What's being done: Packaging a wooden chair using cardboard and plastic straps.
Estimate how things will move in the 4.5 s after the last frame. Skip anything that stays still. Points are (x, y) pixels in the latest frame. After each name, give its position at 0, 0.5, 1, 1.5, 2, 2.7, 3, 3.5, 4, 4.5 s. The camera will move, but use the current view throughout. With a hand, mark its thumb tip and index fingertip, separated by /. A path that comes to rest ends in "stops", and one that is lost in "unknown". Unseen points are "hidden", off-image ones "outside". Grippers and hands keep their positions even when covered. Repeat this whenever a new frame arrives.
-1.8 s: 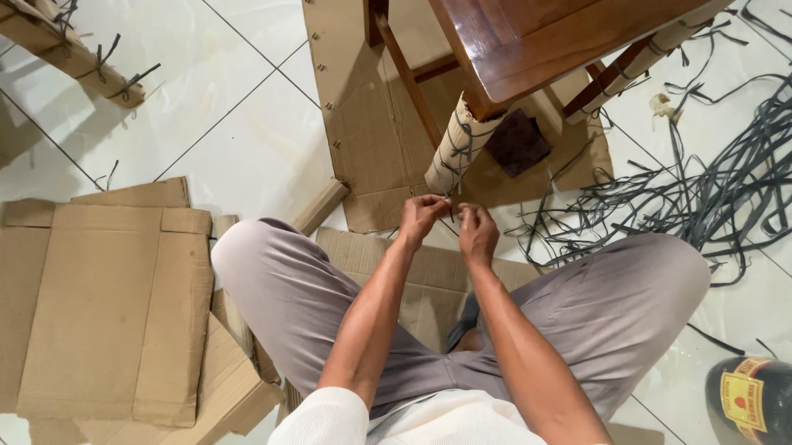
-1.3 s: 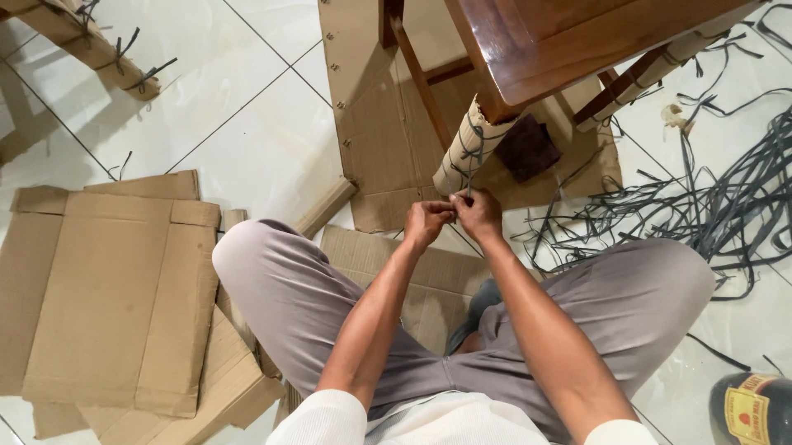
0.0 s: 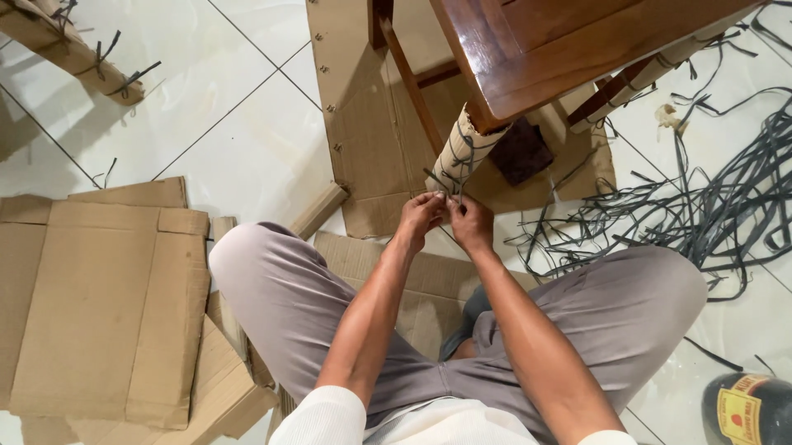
left hand: (440, 195)/(444, 197) (440, 200)/(442, 194) (432, 199)/(429, 195) (422, 192)/(418, 192) (419, 181)/(416, 181) (423, 203)/(438, 194) (431, 204)/(436, 198) (427, 181)/(434, 194) (438, 187)/(439, 193) (438, 189)/(440, 195)
right hand: (449, 199)/(452, 198) (449, 200)/(450, 197) (454, 197)/(462, 195) (469, 189)/(470, 188) (469, 194)/(469, 190) (452, 202)/(445, 192) (449, 199)/(445, 189) stops

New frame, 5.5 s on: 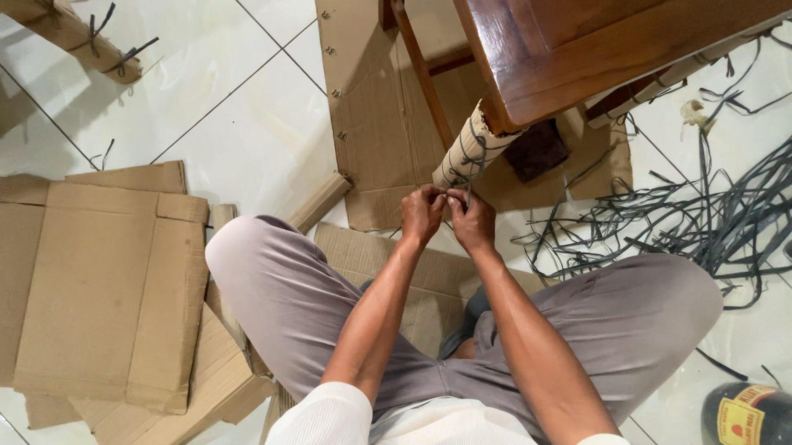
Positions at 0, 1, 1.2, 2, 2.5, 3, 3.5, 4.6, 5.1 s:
left hand: (443, 193)/(441, 189) (442, 190)/(440, 186) (442, 191)/(440, 187) (450, 206)/(446, 203) (467, 227)/(465, 224) (465, 234)/(464, 233) (469, 231)/(468, 228) (459, 208)/(460, 217) (445, 202)/(445, 206)
right hand: (451, 197)/(451, 192) (461, 193)/(456, 197) (458, 195)/(454, 200) (451, 211)/(445, 211) (486, 234)/(487, 231) (519, 216)/(532, 202) (530, 207)/(535, 197) (461, 235)/(463, 240) (450, 259)/(457, 251)

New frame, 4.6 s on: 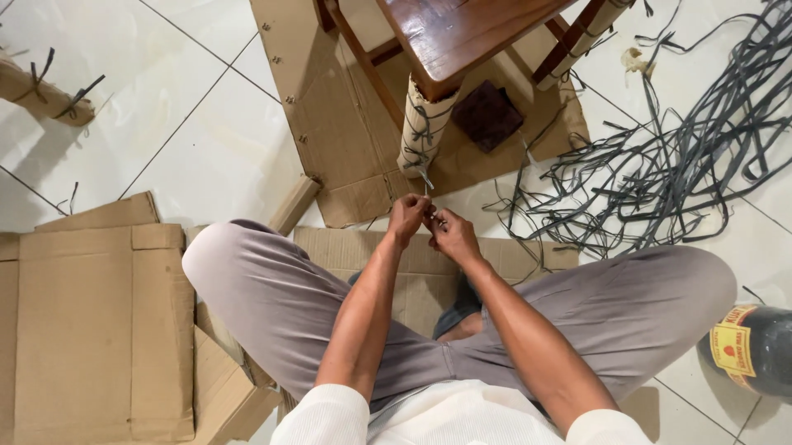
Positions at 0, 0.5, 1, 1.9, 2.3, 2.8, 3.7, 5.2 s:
short dark plastic strap: (428, 210) (423, 217) (420, 206) (444, 152) (406, 155) (396, 153) (408, 187) (414, 195)
left hand: (427, 196)/(430, 205) (413, 192)/(415, 197) (412, 192)/(414, 195) (385, 141)/(380, 132) (388, 135)/(387, 116) (379, 144)/(379, 146) (399, 188)/(397, 188) (414, 191)/(414, 192)
right hand: (430, 221)/(433, 226) (426, 247)/(433, 238) (424, 206)/(421, 209) (449, 137)/(454, 141) (447, 116)/(441, 113) (461, 145)/(454, 147) (427, 195)/(427, 199) (413, 202)/(413, 209)

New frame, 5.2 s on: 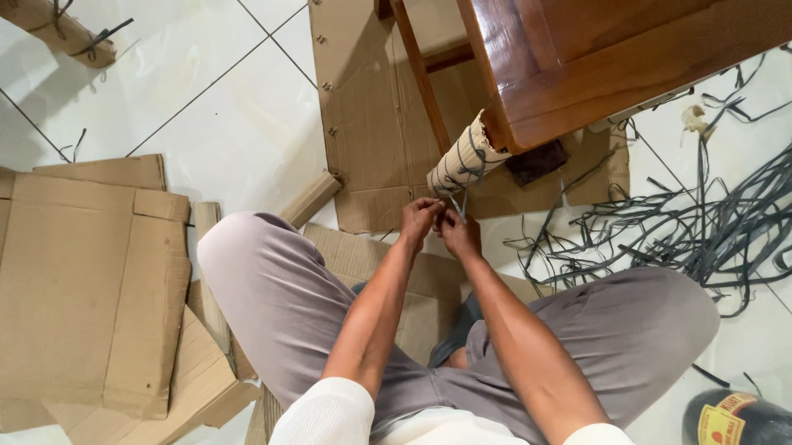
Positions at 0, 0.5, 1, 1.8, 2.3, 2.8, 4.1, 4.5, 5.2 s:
left hand: (442, 202)/(441, 202) (440, 204)/(438, 204) (437, 205)/(438, 204) (429, 198)/(425, 196) (432, 199)/(429, 198) (435, 191)/(437, 193) (429, 191)/(432, 193) (431, 194)/(433, 201) (423, 185)/(431, 193)
right hand: (441, 215)/(439, 221) (432, 222)/(433, 222) (440, 197)/(442, 194) stops

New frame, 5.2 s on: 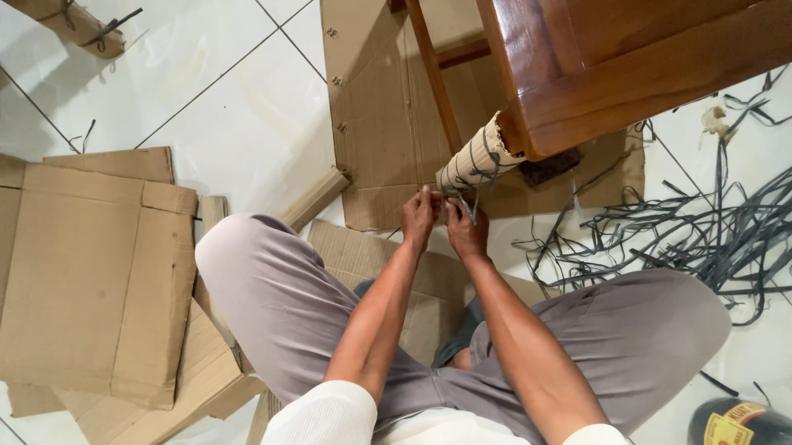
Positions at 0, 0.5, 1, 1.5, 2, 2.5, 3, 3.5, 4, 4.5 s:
left hand: (431, 189)/(440, 197) (441, 192)/(443, 192) (439, 199)/(436, 188) (436, 195)/(437, 194) (440, 202)/(442, 192) (443, 202)/(443, 196) (441, 198)/(442, 199) (436, 188)/(437, 194) (431, 174)/(431, 181) (428, 183)/(435, 187)

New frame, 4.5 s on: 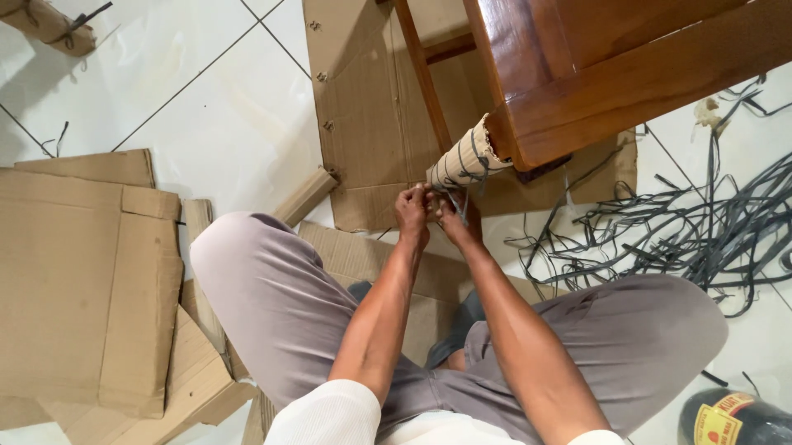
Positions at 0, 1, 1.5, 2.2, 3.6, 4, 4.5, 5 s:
glossy wooden chair: (580, 82) (580, 82) (580, 82) (580, 82) (625, 2) (611, 11) outside outside
large stapled cardboard sheet: (431, 104) (431, 104) (431, 104) (431, 104) (431, 104) (431, 104) (479, 30) (498, 8)
short dark plastic strap: (452, 197) (452, 197) (452, 197) (452, 197) (480, 190) (490, 171) (542, 146) (587, 126)
short dark plastic strap: (432, 193) (432, 192) (436, 191) (447, 193) (465, 180) (473, 162) (517, 137) (555, 121)
left hand: (420, 184)/(426, 188) (421, 180)/(426, 184) (422, 177)/(421, 182) (434, 188)/(435, 185) outside outside unknown
right hand: (440, 199)/(440, 192) (448, 190)/(446, 196) (452, 195)/(444, 202) (472, 210)/(467, 211) (590, 100)/(713, 76) (605, 93)/(717, 77) (688, 36)/outside outside

